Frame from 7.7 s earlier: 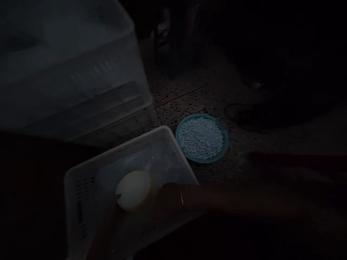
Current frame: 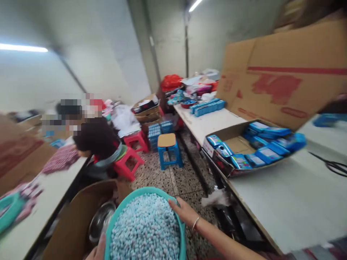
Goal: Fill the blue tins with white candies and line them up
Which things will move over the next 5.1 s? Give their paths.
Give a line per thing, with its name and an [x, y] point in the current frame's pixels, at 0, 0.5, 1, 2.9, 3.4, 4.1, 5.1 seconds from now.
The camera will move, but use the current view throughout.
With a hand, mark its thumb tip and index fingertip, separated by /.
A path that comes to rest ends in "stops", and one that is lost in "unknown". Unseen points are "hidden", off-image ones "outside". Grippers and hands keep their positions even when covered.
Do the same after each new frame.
teal colander of white candies: [145, 233] [167, 136] [190, 111] [221, 109] stops
narrow metal scoop: hidden hidden hidden [217, 100] [218, 105] [208, 108] [218, 105]
blue candy tin: hidden hidden hidden [274, 136] [242, 113] [220, 110] [226, 108]
right hand: [169, 200]/[172, 208] [183, 134]/[184, 143] [208, 108]/[206, 117] [263, 136]/[279, 144] [231, 110]/[250, 114] [222, 107]/[225, 111] [224, 109]/[228, 108]

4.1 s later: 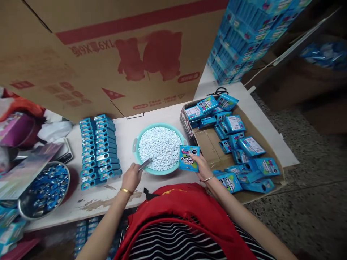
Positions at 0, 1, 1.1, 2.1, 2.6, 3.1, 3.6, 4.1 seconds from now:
narrow metal scoop: [145, 165] [159, 151] [161, 149] [163, 144] [150, 154] [157, 150] [162, 146] [165, 142]
blue candy tin: [189, 158] [183, 145] [181, 146] [170, 147] [176, 143] [178, 143] [173, 144] [170, 146]
left hand: [141, 169]/[141, 170] [155, 155]/[155, 152] [156, 154]/[156, 150] [154, 145]/[156, 148] [149, 157]/[150, 156] [155, 153]/[155, 151] [155, 150]/[156, 148] [156, 143]/[159, 149]
right hand: [189, 153]/[187, 149] [185, 149]/[184, 143] [183, 150]/[181, 142] [176, 150]/[170, 143] [176, 141]/[177, 138] [179, 145]/[181, 138] [178, 149]/[172, 141] [176, 150]/[170, 143]

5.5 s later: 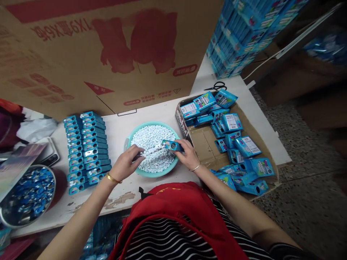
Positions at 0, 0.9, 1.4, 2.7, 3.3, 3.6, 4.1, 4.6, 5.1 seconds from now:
narrow metal scoop: [151, 151] [134, 151] [147, 152] [154, 143] [111, 109] [104, 110] [130, 148] [142, 156] [146, 156]
blue candy tin: [172, 146] [171, 140] [166, 144] [163, 149] [111, 113] [108, 114] [108, 118] stops
blue candy tin: [205, 101] [205, 101] [205, 101] [205, 101] [205, 101] [200, 101] [212, 119] [184, 153] [179, 150]
left hand: [144, 157]/[146, 153] [129, 156]/[128, 156] [149, 155]/[151, 151] [150, 155]/[148, 148] [107, 115]/[107, 113] [103, 112]/[102, 112] [127, 151]/[126, 149] [145, 160]/[145, 159] [148, 158]/[149, 155]
right hand: [174, 151]/[173, 143] [172, 140]/[175, 134] [166, 144]/[168, 138] [168, 154]/[164, 147] [197, 99]/[204, 95] [198, 107]/[195, 94] [200, 125]/[217, 107] [180, 151]/[183, 141] [178, 150]/[182, 143]

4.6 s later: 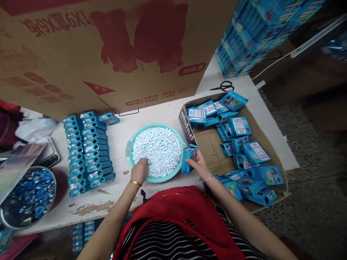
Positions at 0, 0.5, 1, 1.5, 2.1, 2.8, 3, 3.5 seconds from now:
narrow metal scoop: [145, 160] [149, 160] [157, 158] [161, 156] [145, 160] [155, 158] [157, 158] [163, 158]
blue candy tin: [189, 159] [184, 156] [177, 152] [170, 154] [175, 149] [178, 153] [173, 154] [168, 158]
left hand: [148, 165]/[148, 163] [151, 163]/[152, 159] [151, 164]/[150, 158] [154, 158]/[154, 161] [143, 164]/[144, 162] [148, 163]/[148, 157] [150, 165]/[151, 158] [152, 162]/[153, 164]
right hand: [186, 158]/[189, 146] [184, 157]/[188, 149] [181, 157]/[178, 150] [176, 159]/[170, 151] [177, 147]/[179, 141] [179, 158]/[180, 149] [177, 159]/[173, 151] [173, 162]/[168, 154]

